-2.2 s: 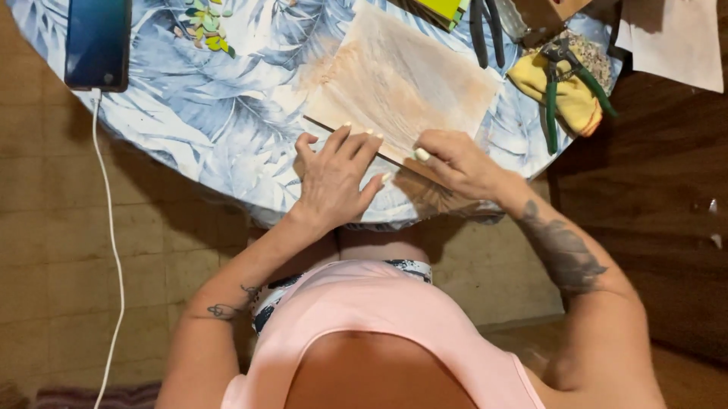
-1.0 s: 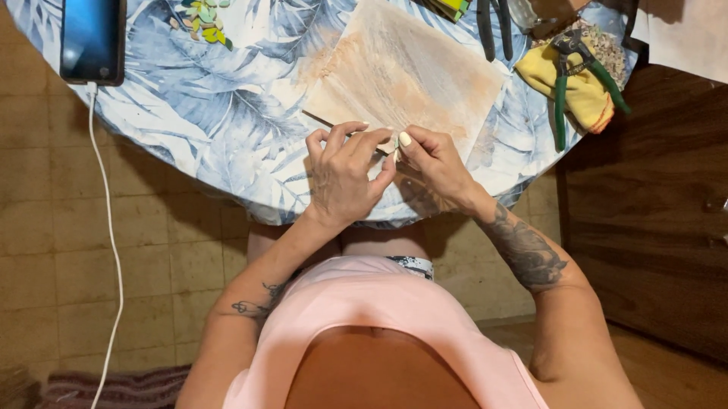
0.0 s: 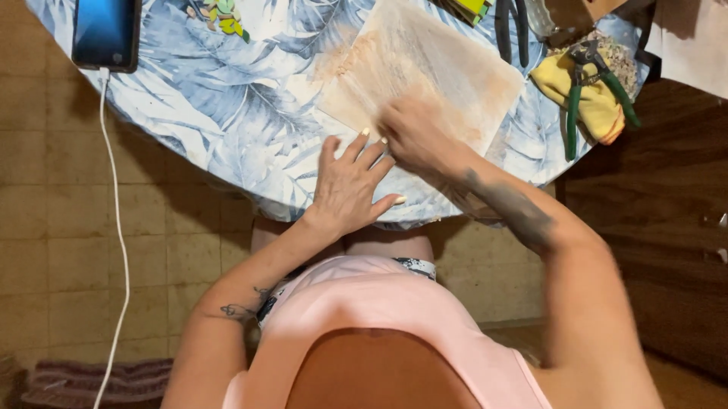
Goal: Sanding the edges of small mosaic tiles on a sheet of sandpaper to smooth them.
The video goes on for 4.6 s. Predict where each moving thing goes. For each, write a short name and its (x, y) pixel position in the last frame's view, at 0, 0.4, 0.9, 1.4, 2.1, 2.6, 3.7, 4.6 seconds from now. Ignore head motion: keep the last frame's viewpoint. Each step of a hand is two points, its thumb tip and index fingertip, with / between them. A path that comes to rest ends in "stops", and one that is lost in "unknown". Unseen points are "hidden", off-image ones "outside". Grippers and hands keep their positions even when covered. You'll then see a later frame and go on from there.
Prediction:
left hand: (400, 197)/(392, 160) (403, 206)/(393, 159) (398, 208)/(389, 159) (395, 210)/(387, 160) (401, 163)/(405, 130) (412, 156)/(416, 138) (389, 200)/(384, 155) (391, 180)/(389, 147)
right hand: (380, 129)/(388, 131) (425, 169)/(437, 171) (361, 109)/(372, 111) (357, 90)/(366, 99) (427, 141)/(426, 147) (418, 141)/(418, 152) (422, 165)/(424, 160) (473, 139)/(481, 135)

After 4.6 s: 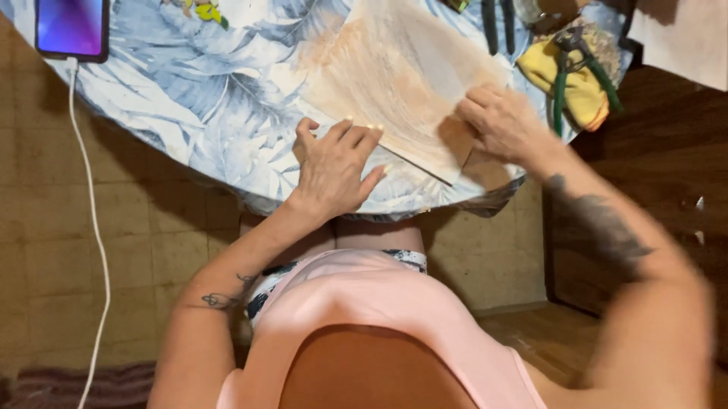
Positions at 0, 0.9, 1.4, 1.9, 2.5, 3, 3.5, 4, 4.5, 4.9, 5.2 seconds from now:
left hand: (383, 169)/(380, 135) (399, 149)/(399, 130) (372, 187)/(364, 137) (372, 191)/(364, 141) (372, 195)/(362, 141) (369, 195)/(362, 145) (396, 134)/(412, 102) (398, 119)/(407, 102) (371, 174)/(369, 134) (371, 179)/(366, 134) (380, 162)/(374, 123)
right hand: (465, 126)/(473, 121) (422, 144)/(426, 143) (340, 67)/(356, 77) (387, 143)/(396, 130) (406, 152)/(409, 143) (441, 163)/(439, 163) (407, 115)/(402, 127) (411, 108)/(403, 123) (417, 142)/(423, 146) (349, 107)/(362, 107) (483, 117)/(486, 115)

